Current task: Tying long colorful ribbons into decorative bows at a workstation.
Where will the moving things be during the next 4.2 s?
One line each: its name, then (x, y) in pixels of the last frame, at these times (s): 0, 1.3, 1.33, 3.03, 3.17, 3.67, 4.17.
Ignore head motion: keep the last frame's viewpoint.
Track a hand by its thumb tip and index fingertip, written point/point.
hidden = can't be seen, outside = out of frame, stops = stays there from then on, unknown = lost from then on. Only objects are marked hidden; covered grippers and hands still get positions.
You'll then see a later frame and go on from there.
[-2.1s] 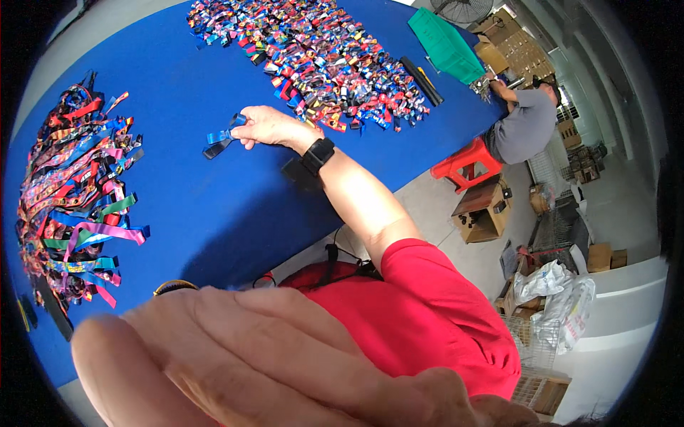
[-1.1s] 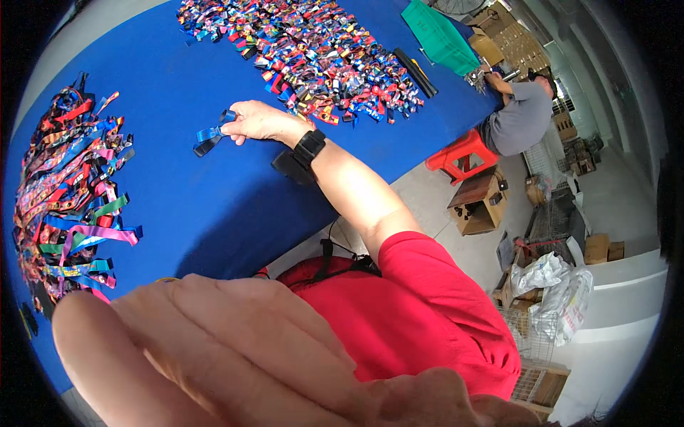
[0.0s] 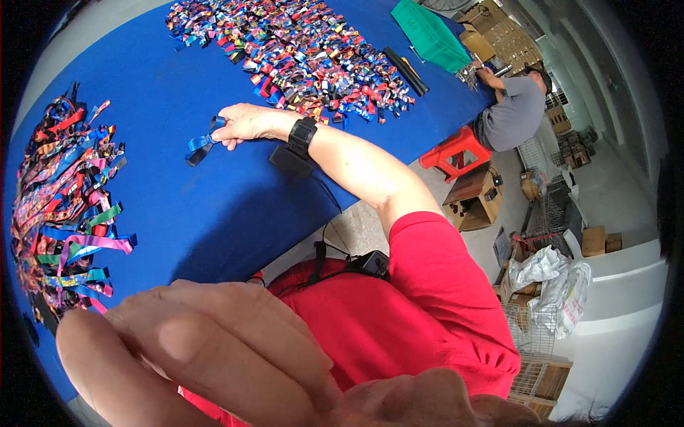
blue and black ribbon bow: (205, 141) (208, 140) (210, 139) (274, 166) (275, 164) (284, 177) (288, 182)
right hand: (211, 139)/(221, 137) (212, 136)/(223, 135) (214, 137)/(224, 135) (281, 164)/(283, 164) (286, 164)/(287, 164) (297, 178)/(296, 175) (302, 184)/(301, 182)

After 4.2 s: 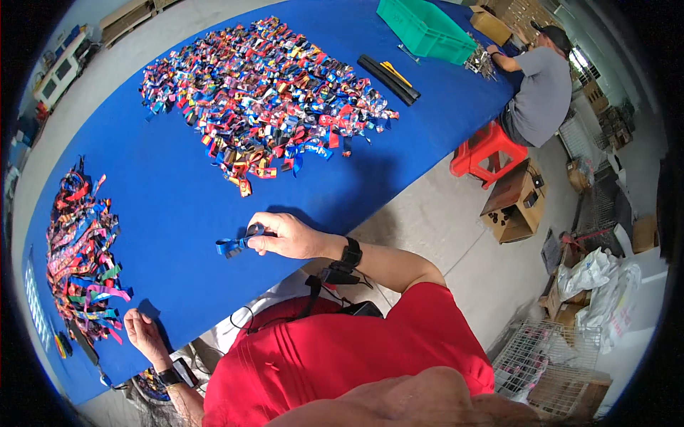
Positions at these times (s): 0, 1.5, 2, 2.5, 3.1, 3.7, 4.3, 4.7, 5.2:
blue and black ribbon bow: (237, 244) (251, 198) (249, 199) (245, 208) (190, 175) (163, 208) stops
left hand: (132, 314)/(134, 311) (141, 300)/(144, 298) (139, 297)/(142, 296) (135, 288)/(139, 287) (164, 201)/(168, 190) (159, 214)/(162, 215) (159, 216)/(159, 226) stops
right hand: (251, 246)/(254, 241) (262, 198)/(260, 196) (259, 202)/(258, 200) (257, 210)/(255, 206) (200, 177)/(204, 178) (169, 207)/(172, 205) (168, 217)/(172, 215) (168, 213)/(171, 212) (167, 208)/(169, 206)

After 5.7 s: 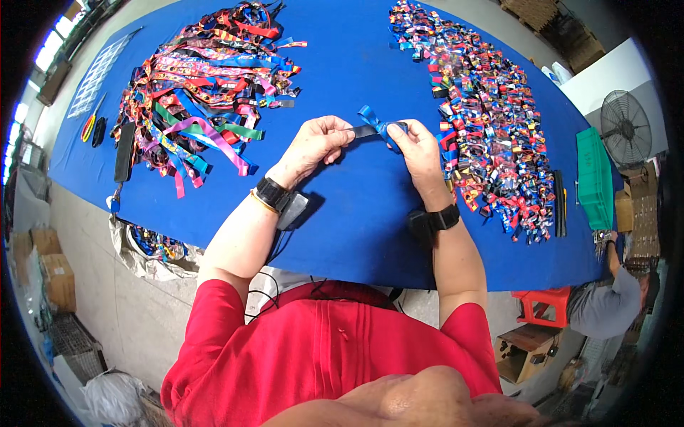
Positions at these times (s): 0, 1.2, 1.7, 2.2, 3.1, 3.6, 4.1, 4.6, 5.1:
blue and black ribbon bow: (381, 128) (367, 135) (365, 139) (366, 143) (394, 94) (411, 48) (425, 55) stops
left hand: (352, 135)/(351, 135) (357, 135)/(356, 120) (363, 140)/(364, 138) (364, 145)/(366, 144) (358, 140)/(356, 134) (356, 146)/(356, 143) stops
right hand: (391, 127)/(389, 128) (380, 137)/(379, 136) (375, 140)/(373, 139) (381, 140)/(380, 139) (410, 94)/(413, 92) (419, 45)/(423, 46) (432, 45)/(432, 48) (423, 36)/(424, 40) (429, 47)/(430, 52)

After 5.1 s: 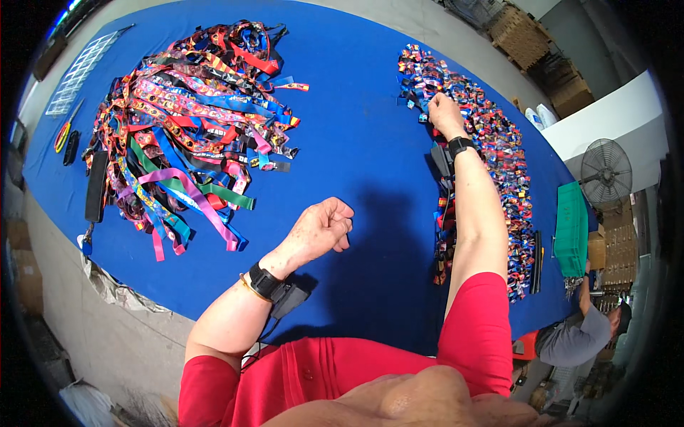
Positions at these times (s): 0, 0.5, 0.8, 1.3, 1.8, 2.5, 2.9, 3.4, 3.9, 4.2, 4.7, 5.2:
left hand: (347, 224)/(349, 219) (345, 222)/(347, 219) (345, 222)/(348, 219) (349, 219)/(352, 216) (351, 213)/(354, 210) (348, 224)/(350, 225) (373, 378)/(374, 369) unknown
right hand: (429, 102)/(429, 105) (424, 103)/(433, 102) (424, 103)/(436, 103) (432, 103)/(444, 104) (380, 235)/(392, 228) (418, 307)/(421, 284) (433, 300)/(438, 286) (433, 301)/(438, 288) (433, 301)/(437, 290) (434, 304)/(437, 292) (434, 301)/(432, 296) (433, 302)/(431, 299)

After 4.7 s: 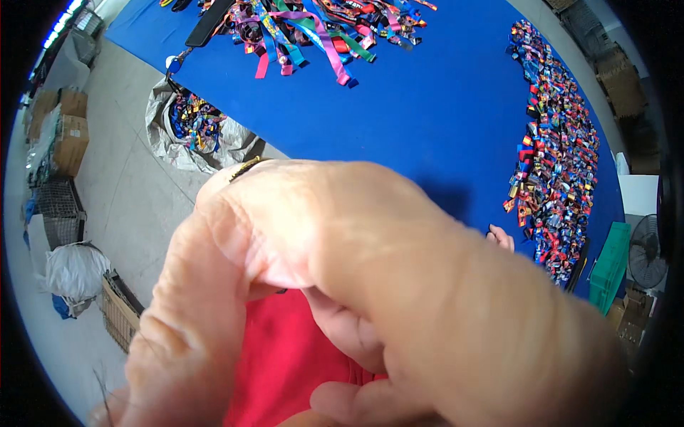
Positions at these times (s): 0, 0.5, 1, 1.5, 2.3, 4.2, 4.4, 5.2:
pink patterned ribbon: (286, 69) (286, 69) (286, 69) (286, 69) (286, 69) (290, 76) (301, 86) (375, 149)
left hand: outside/(406, 370) (256, 301)/(354, 319) (204, 276)/(290, 314) (331, 76)/(321, 86) (295, 96)/(285, 69) (318, 135)/(330, 126) (359, 171)/(368, 166) (338, 128)/(350, 119)
right hand: (493, 236)/(493, 230) (493, 235)/(493, 229) (493, 237)/(492, 231) (491, 238)/(490, 232) (445, 278)/(465, 246) (448, 271)/(466, 241) (448, 270)/(466, 240) (449, 266)/(470, 234)

